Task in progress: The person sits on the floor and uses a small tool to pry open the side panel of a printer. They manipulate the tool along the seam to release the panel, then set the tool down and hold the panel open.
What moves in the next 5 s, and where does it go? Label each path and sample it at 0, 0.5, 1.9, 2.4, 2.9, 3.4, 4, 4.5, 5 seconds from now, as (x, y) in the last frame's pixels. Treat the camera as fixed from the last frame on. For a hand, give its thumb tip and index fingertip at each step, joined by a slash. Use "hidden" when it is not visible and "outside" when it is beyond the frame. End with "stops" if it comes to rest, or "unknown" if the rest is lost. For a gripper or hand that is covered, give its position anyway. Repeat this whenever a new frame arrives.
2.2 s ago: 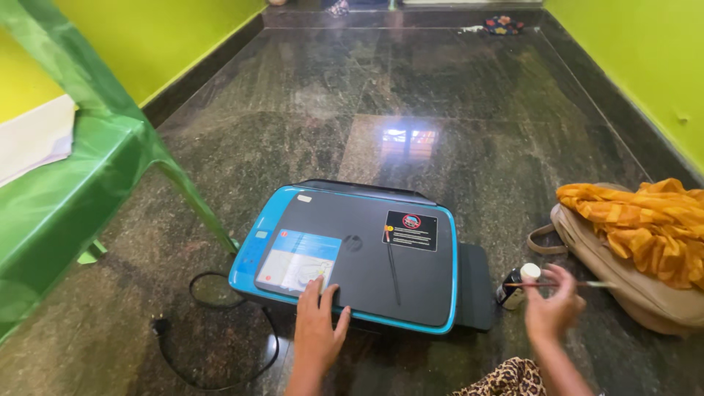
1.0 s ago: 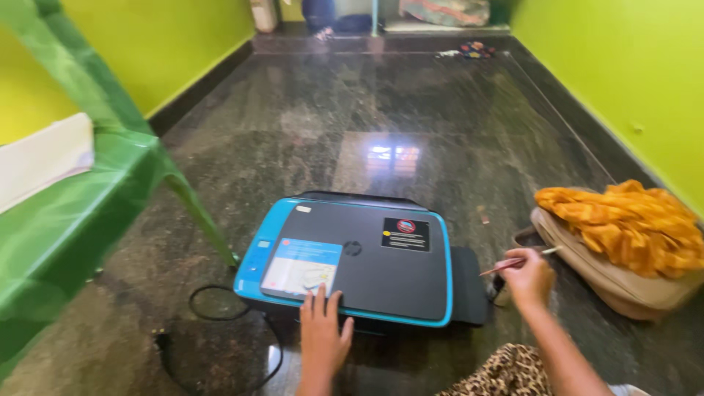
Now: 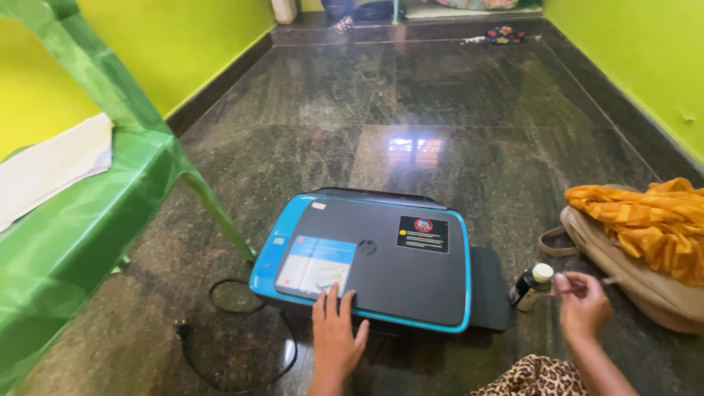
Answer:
black and blue HP printer: (365, 260) (376, 259) (375, 252) (373, 253) (371, 254) (369, 260) (366, 255) (365, 255) (343, 255)
red-handled paintbrush: (583, 284) (491, 275) (472, 208) (476, 209) (480, 210) (481, 215) (481, 216) (495, 242) (464, 306)
left hand: (365, 322)/(348, 292) (340, 302)/(294, 300) (347, 295)/(306, 309) (350, 293)/(306, 307) (345, 289)/(301, 304) (339, 293)/(298, 303) (336, 285)/(292, 289) (323, 275)/(285, 267) (281, 251)/(268, 239)
right hand: (557, 272)/(562, 275) (470, 268)/(480, 266) (475, 203)/(463, 202) (475, 203)/(467, 207) (478, 209)/(470, 211) (478, 216)/(471, 217) (474, 213)/(471, 223) (480, 241)/(485, 247) (440, 312)/(458, 320)

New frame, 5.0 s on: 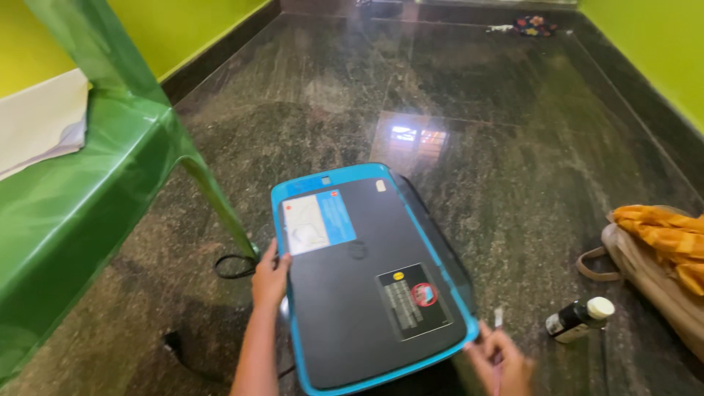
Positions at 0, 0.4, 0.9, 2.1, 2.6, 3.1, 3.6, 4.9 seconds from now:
black and blue HP printer: (365, 273) (358, 277) (356, 271) (349, 268) (356, 263) (353, 259) (353, 261) (368, 267)
red-handled paintbrush: (497, 341) (472, 369) (476, 241) (401, 179) (384, 169) (428, 179) (495, 236) (464, 279)
left hand: (288, 256)/(273, 241) (258, 330)/(250, 315) (262, 344)/(276, 333) (261, 353)/(265, 350) (255, 361)/(258, 362) (235, 312)/(248, 310) (261, 273)/(227, 265) (421, 335)/(392, 279)
right hand: (467, 344)/(489, 356) (446, 374)/(466, 384) (456, 237)/(465, 243) (388, 186)/(399, 181) (368, 173)/(385, 167) (407, 185)/(430, 179) (486, 229)/(475, 229) (470, 286)/(466, 275)

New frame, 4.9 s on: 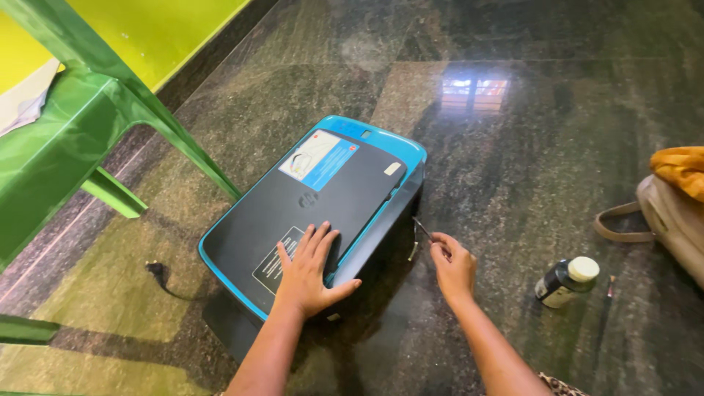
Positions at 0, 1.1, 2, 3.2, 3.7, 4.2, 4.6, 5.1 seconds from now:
red-handled paintbrush: (432, 238) (412, 267) (415, 277) (392, 297) (391, 298) (399, 286) (404, 277) (415, 264)
left hand: (357, 286)/(334, 233) (360, 284)/(337, 235) (360, 283)/(337, 235) (362, 284)/(338, 235) (362, 284)/(338, 235) (353, 267)/(340, 236) (352, 265)/(340, 235) (358, 271)/(339, 235)
right hand: (436, 244)/(436, 234) (417, 266)/(409, 264) (409, 276)/(406, 272) (394, 299)/(390, 294) (393, 303)/(391, 295) (408, 281)/(402, 279) (422, 272)/(415, 268) (439, 261)/(429, 262)

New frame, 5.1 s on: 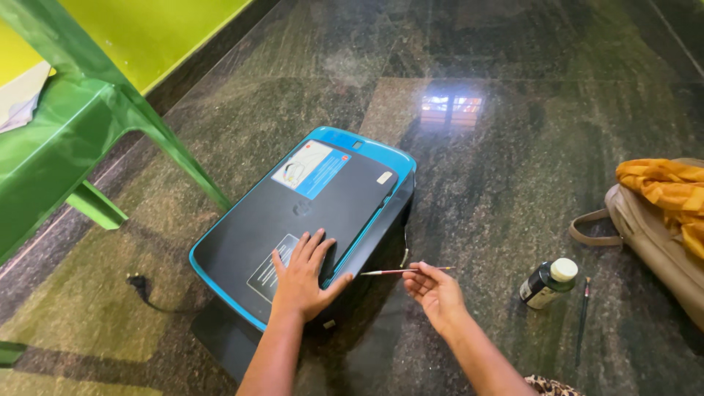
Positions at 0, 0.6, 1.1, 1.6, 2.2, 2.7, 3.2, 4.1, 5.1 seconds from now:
red-handled paintbrush: (405, 271) (442, 230) (424, 245) (421, 241) (419, 251) (417, 258) (417, 258) (411, 264) (395, 278)
right hand: (428, 267)/(418, 268) (456, 240)/(449, 231) (428, 252)/(427, 242) (424, 250)/(425, 241) (425, 244)/(421, 244) (419, 247)/(413, 251) (416, 252)/(412, 255) (412, 253)/(405, 259) (391, 274)/(390, 276)

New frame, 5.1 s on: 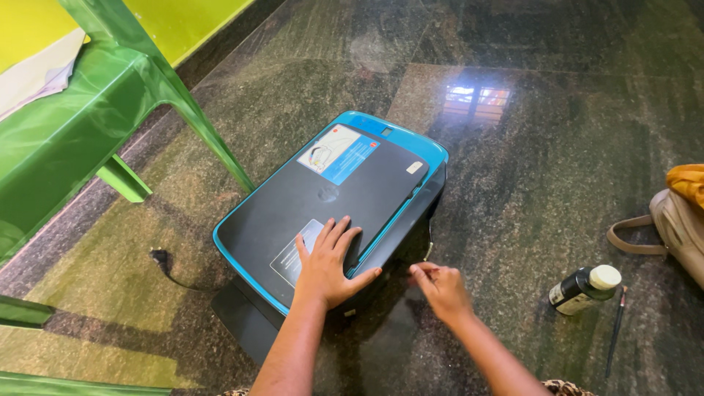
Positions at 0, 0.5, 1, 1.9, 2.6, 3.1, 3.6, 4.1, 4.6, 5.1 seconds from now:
red-handled paintbrush: (418, 271) (455, 248) (438, 238) (432, 239) (431, 237) (441, 230) (477, 268) (469, 276) stops
left hand: (379, 275)/(356, 230) (378, 275)/(356, 229) (380, 276)/(357, 228) (379, 275)/(359, 228) (383, 279)/(361, 229) (376, 279)/(360, 232) (382, 251)/(381, 236) (392, 238)/(390, 231) (396, 216)/(387, 204) (382, 209)/(376, 190)
right hand: (415, 266)/(413, 269) (462, 244)/(448, 244) (418, 272)/(421, 256) (414, 266)/(416, 258) (414, 265)/(415, 258) (414, 263)/(419, 252) (450, 285)/(454, 272) (445, 288)/(447, 278) stops

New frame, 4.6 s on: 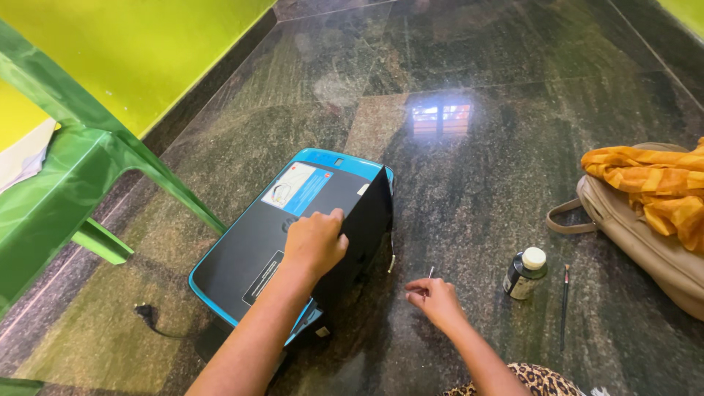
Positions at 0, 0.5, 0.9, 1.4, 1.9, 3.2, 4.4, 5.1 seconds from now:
red-handled paintbrush: (429, 280) (427, 281) (426, 281) (408, 273) (407, 285) (411, 256) (384, 251) (447, 245)
left hand: (342, 235)/(334, 225) (328, 230)/(321, 215) (327, 233)/(319, 215) (321, 284)/(307, 257) (330, 281)/(327, 257) (324, 276)/(323, 264) (337, 292)/(330, 262) (331, 292)/(323, 258)
right hand: (410, 296)/(410, 285) (407, 296)/(408, 286) (406, 295)/(408, 286) (415, 268)/(402, 264) (406, 280)/(400, 283) (406, 267)/(409, 261) (379, 281)/(370, 260) (430, 261)/(428, 251)

